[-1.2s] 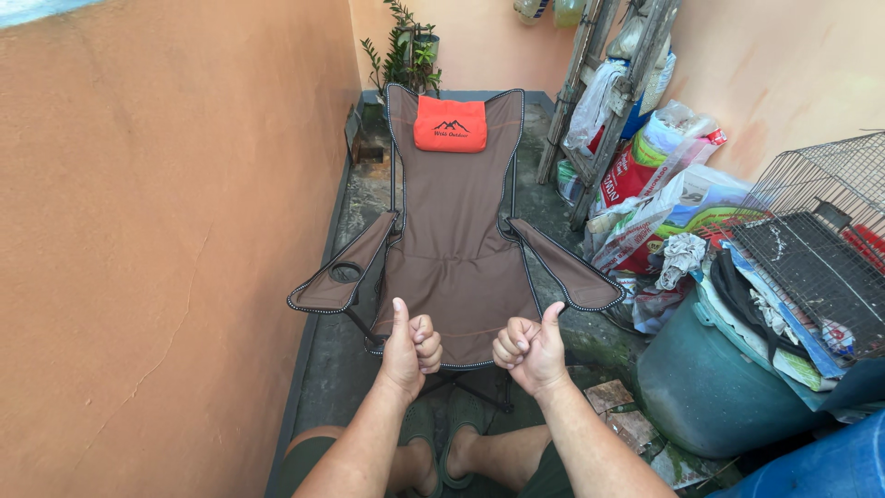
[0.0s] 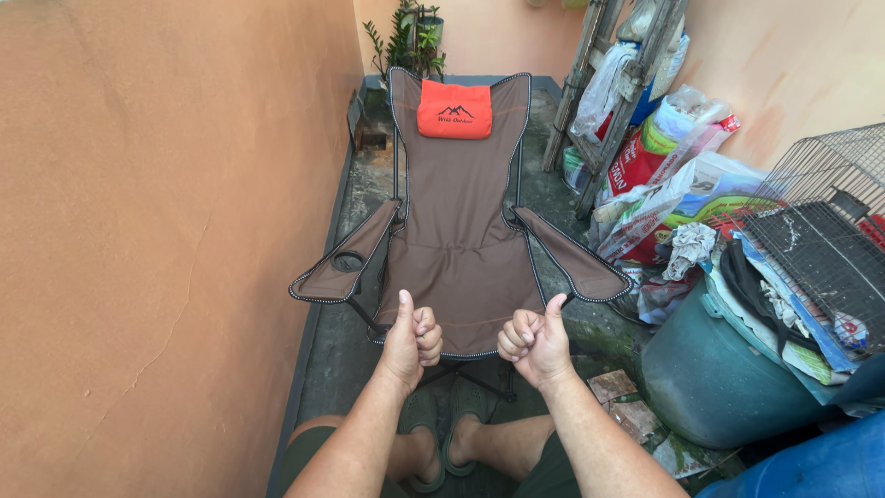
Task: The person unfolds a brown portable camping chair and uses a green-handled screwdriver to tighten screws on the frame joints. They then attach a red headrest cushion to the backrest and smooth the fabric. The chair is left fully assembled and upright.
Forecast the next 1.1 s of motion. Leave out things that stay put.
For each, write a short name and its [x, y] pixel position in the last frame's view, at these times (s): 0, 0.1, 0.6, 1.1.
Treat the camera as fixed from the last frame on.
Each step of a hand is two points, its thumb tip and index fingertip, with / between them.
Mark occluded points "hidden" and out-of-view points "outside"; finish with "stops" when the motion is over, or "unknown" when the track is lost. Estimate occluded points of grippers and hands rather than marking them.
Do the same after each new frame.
left hand: [399, 291]/[417, 331] [416, 296]/[427, 324] [456, 336]/[417, 269] [422, 310]/[415, 285]
right hand: [565, 293]/[532, 337] [555, 293]/[509, 316] [477, 342]/[535, 269] [538, 315]/[539, 289]

